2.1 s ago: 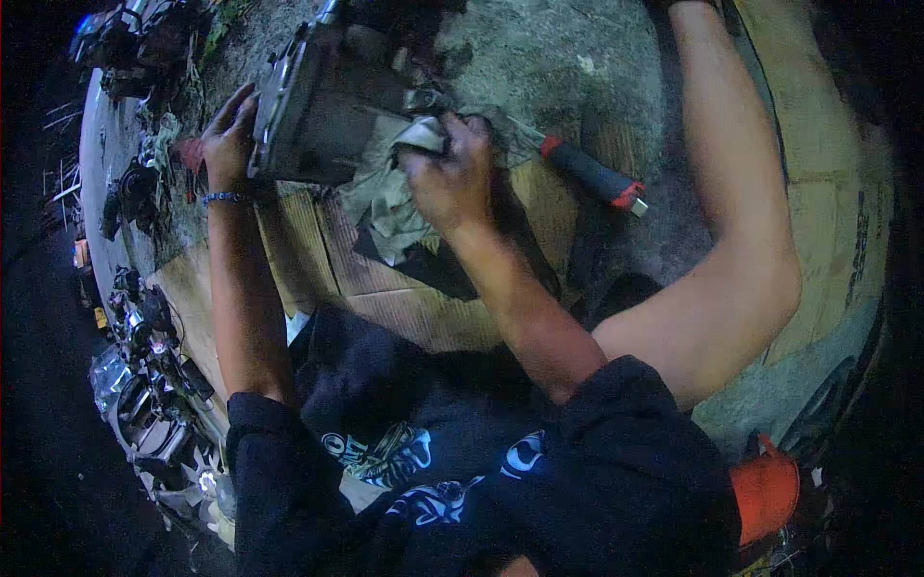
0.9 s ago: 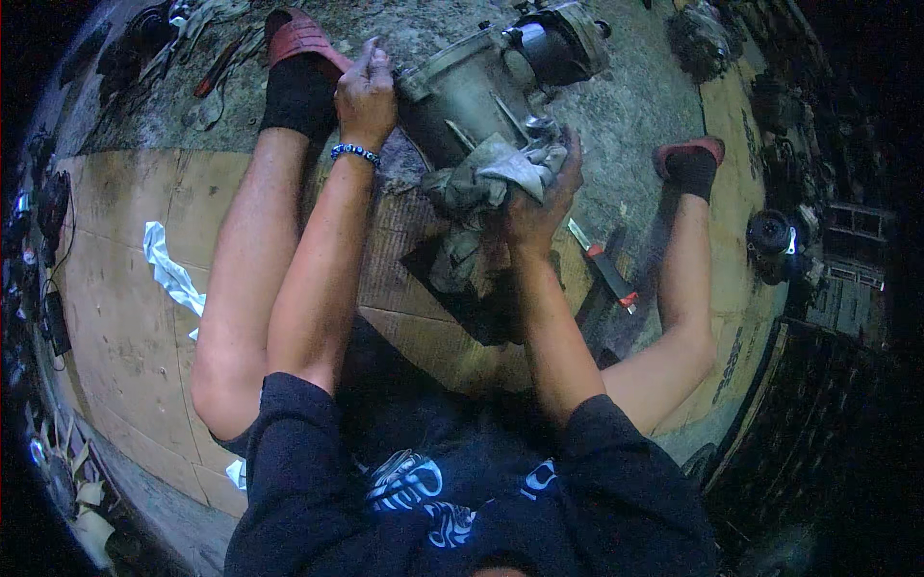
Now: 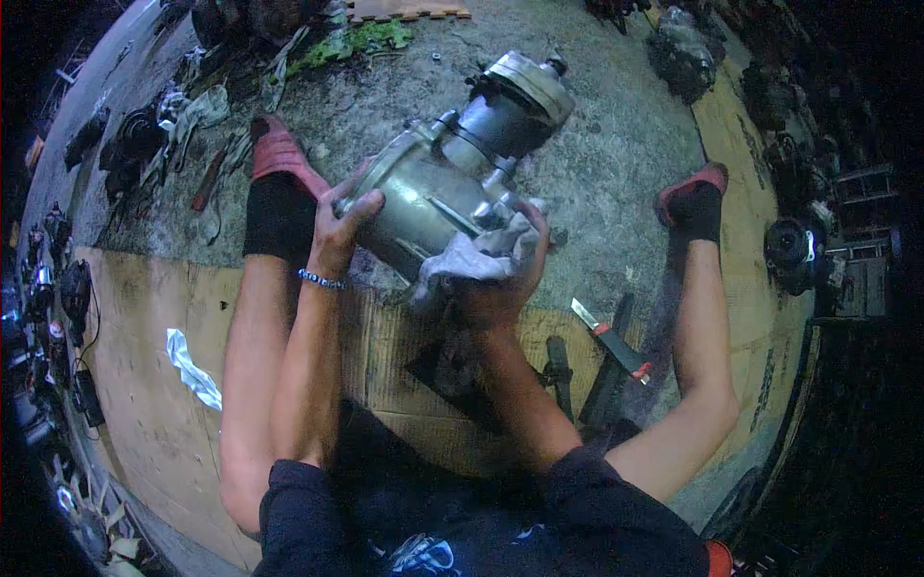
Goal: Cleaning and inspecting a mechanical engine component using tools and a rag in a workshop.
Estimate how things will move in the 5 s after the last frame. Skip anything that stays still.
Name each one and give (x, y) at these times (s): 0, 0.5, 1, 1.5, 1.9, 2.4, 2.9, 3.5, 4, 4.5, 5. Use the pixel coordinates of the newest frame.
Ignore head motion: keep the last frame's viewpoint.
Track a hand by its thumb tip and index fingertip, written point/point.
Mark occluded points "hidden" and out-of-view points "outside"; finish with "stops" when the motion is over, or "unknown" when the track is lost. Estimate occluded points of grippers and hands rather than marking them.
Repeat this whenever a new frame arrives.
metal engine component with gear: (455, 180) (493, 183) (533, 185) (528, 250) stops
dirty grey rag: (474, 263) (556, 233) (584, 228) (461, 386) (523, 241) (543, 270) (496, 258) (413, 247) (424, 264) (437, 274) (439, 266)
red and black handled knife: (614, 343) (614, 343) (614, 343) (614, 343) (614, 343) (614, 343) (601, 343) (617, 360) (584, 340) (572, 337) (576, 338)
left hand: (374, 198)/(372, 172) (445, 236)/(434, 217) (457, 222)/(431, 200) (428, 359)/(453, 345) (520, 243)/(525, 209) (551, 297)/(551, 252) (456, 264)/(467, 249) (381, 222)/(376, 204) (415, 235)/(424, 209) (440, 232)/(440, 208) (435, 237)/(440, 206)
right hand: (450, 241)/(517, 204) (537, 200)/(573, 154) (555, 231)/(602, 189) (471, 407)/(493, 312) (569, 389)/(589, 332) (562, 382)/(575, 340) (575, 367)/(590, 325) (607, 381)/(631, 336) (582, 374)/(596, 327) (566, 366)/(585, 319) (576, 361)/(594, 320)

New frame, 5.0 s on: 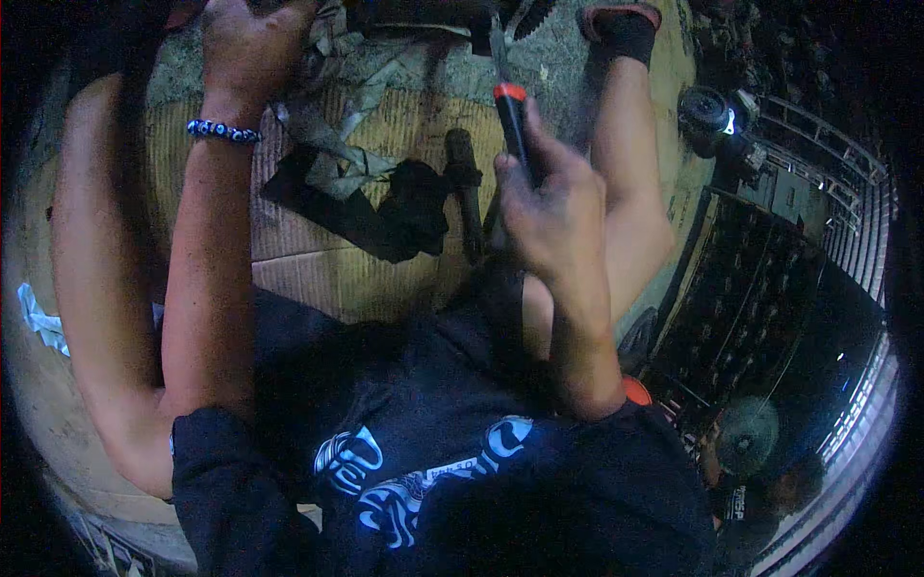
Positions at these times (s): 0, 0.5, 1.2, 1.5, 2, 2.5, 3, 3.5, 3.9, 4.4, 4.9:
dirty grey rag: (315, 40) (309, 30) (329, 15) (334, 17) (322, 31) (322, 26) (380, 109) (436, 113) (429, 103) (446, 43) (385, 73)
red and black handled knife: (513, 123) (528, 110) (587, 85) (639, 39) (613, 83) (630, 79) (624, 84) (607, 92) (589, 96) (620, 128) (593, 68)
left hand: (312, 4)/outside outside outside outside (311, 9)/outside (297, 15)/outside (378, 99)/(356, 99) (418, 132)/(409, 101) (415, 116)/(406, 90) (438, 61)/(424, 26) (387, 77)/(362, 55)
right hand: (514, 152)/(534, 104) (521, 144)/(529, 104) (653, 131)/(632, 84) (690, 84)/(684, 53) (563, 56)/(604, 43) (576, 55)/(621, 42) (570, 53)/(613, 39) (561, 68)/(600, 56) (551, 79)/(593, 65) (587, 113)/(631, 99) (525, 48)/(570, 36)

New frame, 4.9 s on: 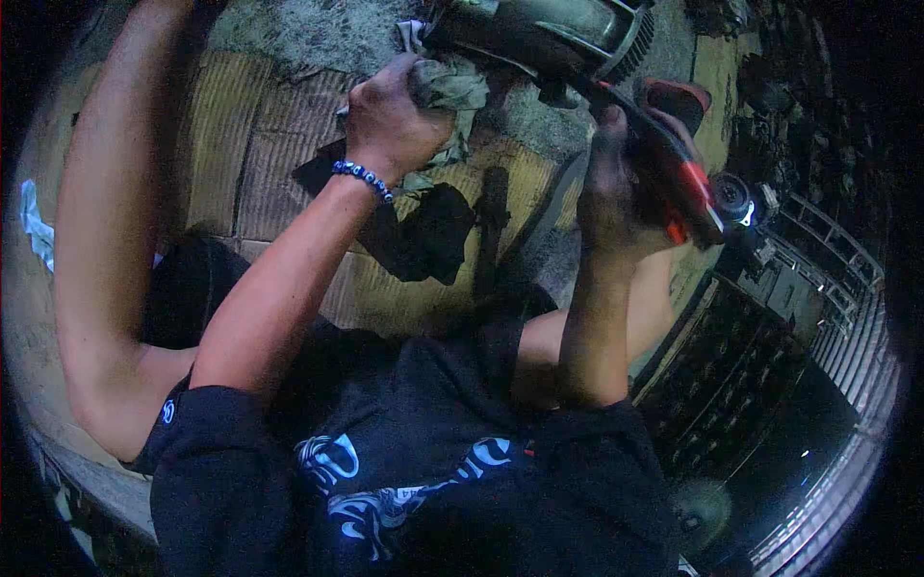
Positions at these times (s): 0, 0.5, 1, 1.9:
dirty grey rag: (448, 92) (459, 95) (461, 95) (448, 71)
red and black handled knife: (650, 147) (590, 166) (606, 159) (644, 233)
left hand: (449, 97)/(430, 67) (464, 109)/(439, 67) (464, 109)/(441, 70) (439, 69)/(414, 40)
right hand: (595, 112)/(638, 111) (572, 146)/(607, 133) (577, 132)/(613, 123) (622, 213)/(651, 210)

